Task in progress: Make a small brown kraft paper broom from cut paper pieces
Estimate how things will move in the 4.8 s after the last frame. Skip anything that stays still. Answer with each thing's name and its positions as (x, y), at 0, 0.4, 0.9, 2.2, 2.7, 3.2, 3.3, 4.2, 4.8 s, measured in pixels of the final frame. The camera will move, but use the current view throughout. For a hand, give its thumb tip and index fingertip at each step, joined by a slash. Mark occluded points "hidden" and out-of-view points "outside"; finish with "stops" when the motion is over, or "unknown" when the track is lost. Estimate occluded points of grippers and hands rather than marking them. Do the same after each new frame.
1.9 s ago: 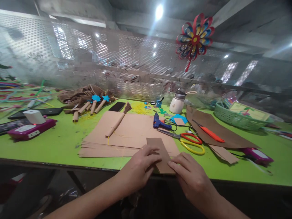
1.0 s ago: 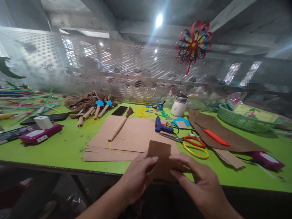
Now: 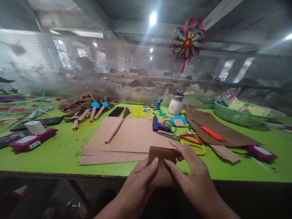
small brown kraft paper piece: (163, 165) (162, 169) (162, 175) (153, 157) (148, 148) (150, 150) (150, 150) (154, 150) (152, 151)
left hand: (159, 160)/(168, 152) (160, 162)/(167, 154) (160, 163)/(169, 161) (150, 145)/(151, 147) (147, 142)/(147, 141) (146, 142)/(149, 142) (147, 143)/(148, 142) (153, 140)/(151, 140) (153, 140)/(151, 139)
right hand: (172, 161)/(170, 143) (170, 159)/(163, 151) (170, 160)/(161, 156) (156, 142)/(156, 146) (150, 154)/(149, 153) unknown

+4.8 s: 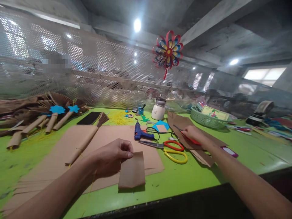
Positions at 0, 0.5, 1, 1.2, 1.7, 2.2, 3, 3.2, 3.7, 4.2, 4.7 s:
small brown kraft paper piece: (132, 171) (134, 168) (134, 170) (134, 172) (135, 170) (139, 172) (149, 183) (151, 184) (153, 191) (155, 193) (159, 193)
orange utility knife: (189, 137) (196, 141) (195, 199) (194, 202) (195, 211) (191, 197) (184, 204) (191, 210) (193, 218) stops
left hand: (134, 156)/(132, 155) (133, 154)/(132, 152) (133, 155)/(132, 154) (133, 156)/(132, 154) (132, 155)/(132, 153) (140, 158)/(138, 158) (146, 167)/(147, 169) (147, 169)/(148, 171) (151, 176)/(151, 172) (155, 185)/(152, 187) (165, 202)/(158, 185)
right hand: (183, 132)/(186, 136) (195, 136)/(190, 136) (202, 202)/(183, 182) (198, 202)/(179, 182) (200, 208)/(182, 193) (183, 190)/(172, 189) (190, 212)/(176, 194) outside/(178, 195) outside/(178, 201) outside/(178, 202) outside/(178, 204)

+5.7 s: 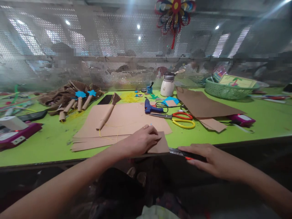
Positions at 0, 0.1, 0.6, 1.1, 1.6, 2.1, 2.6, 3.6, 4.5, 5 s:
orange utility knife: (189, 156) (189, 155) (189, 155) (187, 156) (188, 157) (186, 158) (182, 156) (177, 159) (191, 112) (177, 102)
left hand: (158, 141)/(160, 144) (157, 141)/(160, 144) (158, 142)/(162, 142) (157, 144)/(159, 146) (156, 145)/(160, 144) (156, 145)/(160, 144) (154, 144)/(161, 142) (152, 142)/(165, 136) (154, 141)/(155, 132) (154, 142)/(150, 135)
right hand: (191, 162)/(179, 150) (190, 161)/(179, 150) (190, 162)/(178, 150) (188, 162)/(176, 151) (188, 162)/(176, 150) (188, 166)/(176, 152) (181, 162)/(171, 150) (175, 165)/(164, 154) (187, 113)/(186, 105) (176, 102)/(175, 96)

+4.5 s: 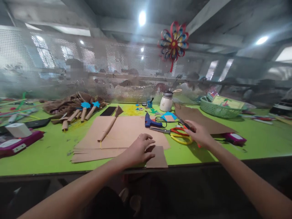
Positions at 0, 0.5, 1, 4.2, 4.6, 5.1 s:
orange utility knife: (189, 128) (176, 117) (172, 121) (205, 156) (206, 173) (199, 169)
left hand: (154, 155)/(156, 146) (154, 156)/(150, 148) (154, 154)/(150, 151) (157, 145)/(165, 150) (165, 152)/(170, 152) (165, 154)/(173, 148)
right hand: (185, 129)/(184, 121) (175, 117)/(174, 112) (170, 123)/(170, 118) (218, 164)/(207, 151) (209, 177)/(198, 170) (200, 171)/(193, 167)

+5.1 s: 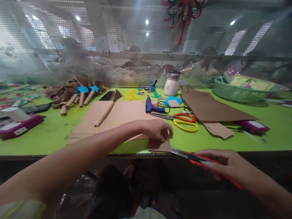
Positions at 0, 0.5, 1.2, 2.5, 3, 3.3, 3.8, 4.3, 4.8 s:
orange utility knife: (201, 160) (197, 160) (189, 161) (183, 162) (182, 167) (182, 165) (201, 131) (179, 100) (177, 104)
left hand: (163, 142)/(173, 136) (160, 141)/(164, 142) (158, 141)/(165, 142) (158, 142)/(164, 142) (158, 142)/(164, 142) (158, 142)/(164, 142) (159, 140)/(163, 136) (160, 145)/(156, 132) (160, 143)/(161, 131)
right hand: (202, 163)/(194, 157) (196, 159)/(189, 155) (192, 163)/(184, 157) (183, 162)/(178, 158) (181, 166)/(176, 161) (180, 164)/(174, 160) (205, 133)/(200, 127) (180, 102)/(178, 97) (176, 104)/(177, 102)

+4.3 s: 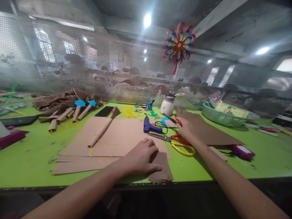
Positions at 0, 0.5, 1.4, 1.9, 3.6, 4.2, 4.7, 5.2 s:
small brown kraft paper piece: (161, 168) (162, 167) (156, 158) (146, 144) (140, 125) (147, 129) (144, 129) (143, 137)
small brown kraft paper piece: hidden hidden (163, 175) (161, 173) (168, 121) stops
orange utility knife: (177, 122) (175, 125) (175, 128) stops
left hand: (162, 172)/(158, 156) (162, 170)/(163, 155) (149, 157)/(150, 156) (147, 142)/(146, 136) (135, 123)/(134, 129) (143, 128)/(139, 129) (138, 120)/(136, 128) (142, 127)/(146, 131)
right hand: (179, 124)/(176, 119) (174, 125)/(175, 123) (165, 146)/(161, 145) (164, 165)/(166, 159) (172, 122)/(170, 119) (169, 110)/(168, 111) (150, 126)/(152, 130) (149, 129)/(145, 129)

